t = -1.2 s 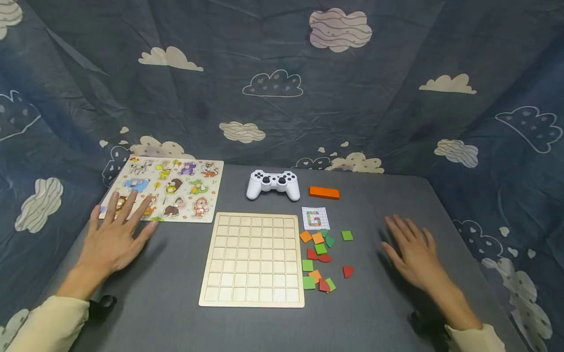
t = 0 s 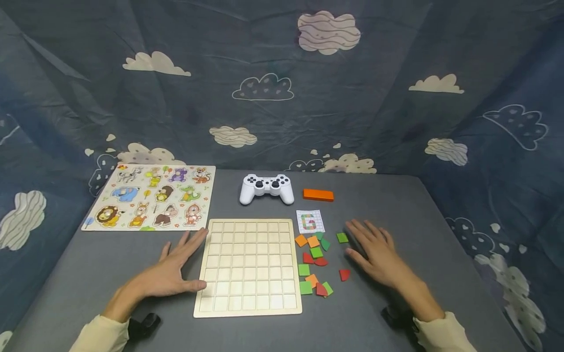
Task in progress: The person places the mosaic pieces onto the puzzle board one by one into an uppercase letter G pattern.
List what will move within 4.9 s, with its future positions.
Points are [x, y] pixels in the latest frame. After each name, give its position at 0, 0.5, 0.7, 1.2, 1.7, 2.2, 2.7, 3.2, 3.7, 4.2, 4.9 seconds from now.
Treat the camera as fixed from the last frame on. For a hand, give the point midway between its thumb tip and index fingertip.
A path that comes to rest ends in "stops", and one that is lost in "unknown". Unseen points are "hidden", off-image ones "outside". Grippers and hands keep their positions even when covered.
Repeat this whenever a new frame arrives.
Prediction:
dark green quarter-circle tile: [325, 244] [325, 244] [325, 244] [325, 244] [326, 248] [326, 247] [328, 243] [316, 236] [294, 232] [266, 232] [238, 234]
left hand: [217, 254] [218, 261] [217, 262] stops
right hand: [354, 237] [340, 241] [335, 242] [332, 244] [332, 246] [333, 248] [334, 244] [323, 239] [301, 234] [274, 232] [246, 235]

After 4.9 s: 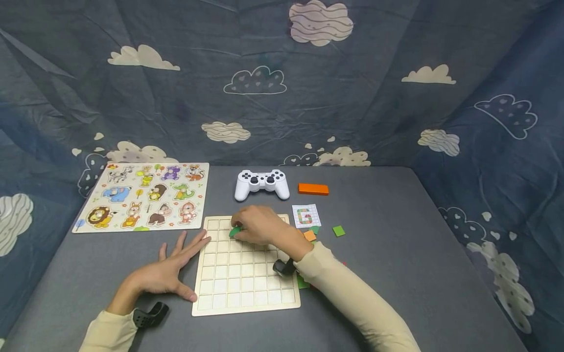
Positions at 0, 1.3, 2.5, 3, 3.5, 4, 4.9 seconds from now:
right hand: [242, 232] [234, 237] [237, 232] [258, 230] [306, 229] [333, 228] [344, 231]

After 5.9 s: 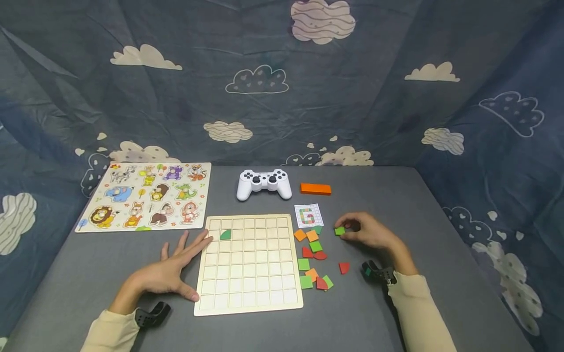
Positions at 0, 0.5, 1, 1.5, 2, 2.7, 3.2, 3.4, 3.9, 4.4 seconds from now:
light green square tile: [339, 231] [329, 227] [317, 224] [295, 223] [270, 223] [247, 227] [241, 230] [240, 231] stops
right hand: [345, 232] [336, 229] [322, 227] [301, 224] [277, 226] [255, 229] [249, 233] [248, 233] stops

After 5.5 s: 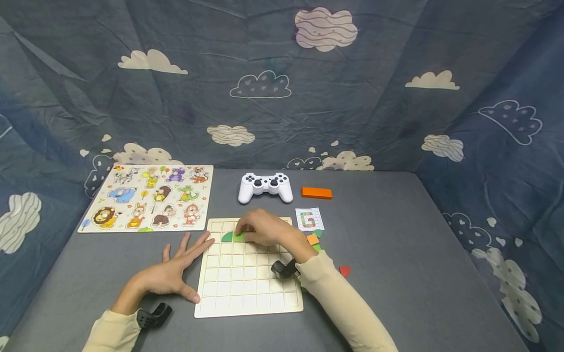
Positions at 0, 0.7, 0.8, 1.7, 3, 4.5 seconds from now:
orange square tile: [313, 239] [313, 239] [313, 239] [313, 239] [311, 237] [295, 232]
right hand: [249, 235] [279, 234] [285, 234] [318, 235] [319, 236] [299, 229]

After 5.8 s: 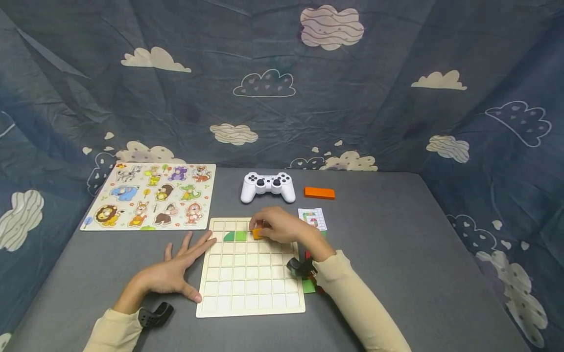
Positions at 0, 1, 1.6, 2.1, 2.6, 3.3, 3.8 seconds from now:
right hand: [263, 231] [257, 234] [257, 233] [260, 231] [275, 230] [317, 230] [329, 233]

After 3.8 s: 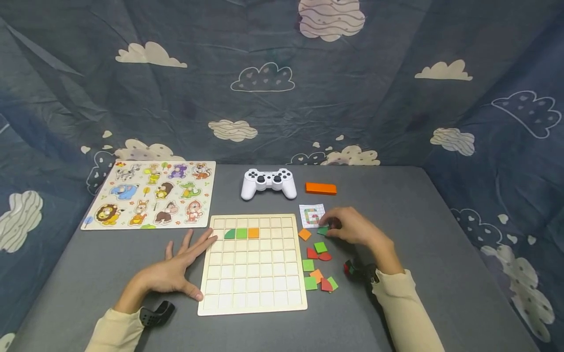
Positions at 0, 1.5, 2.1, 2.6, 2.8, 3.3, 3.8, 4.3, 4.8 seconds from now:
dark green quarter-circle tile: [323, 231] [315, 229] [292, 227] [275, 228] [269, 229] [266, 233] stops
right hand: [331, 229] [320, 227] [298, 226] [282, 225] [276, 226] [272, 230] stops

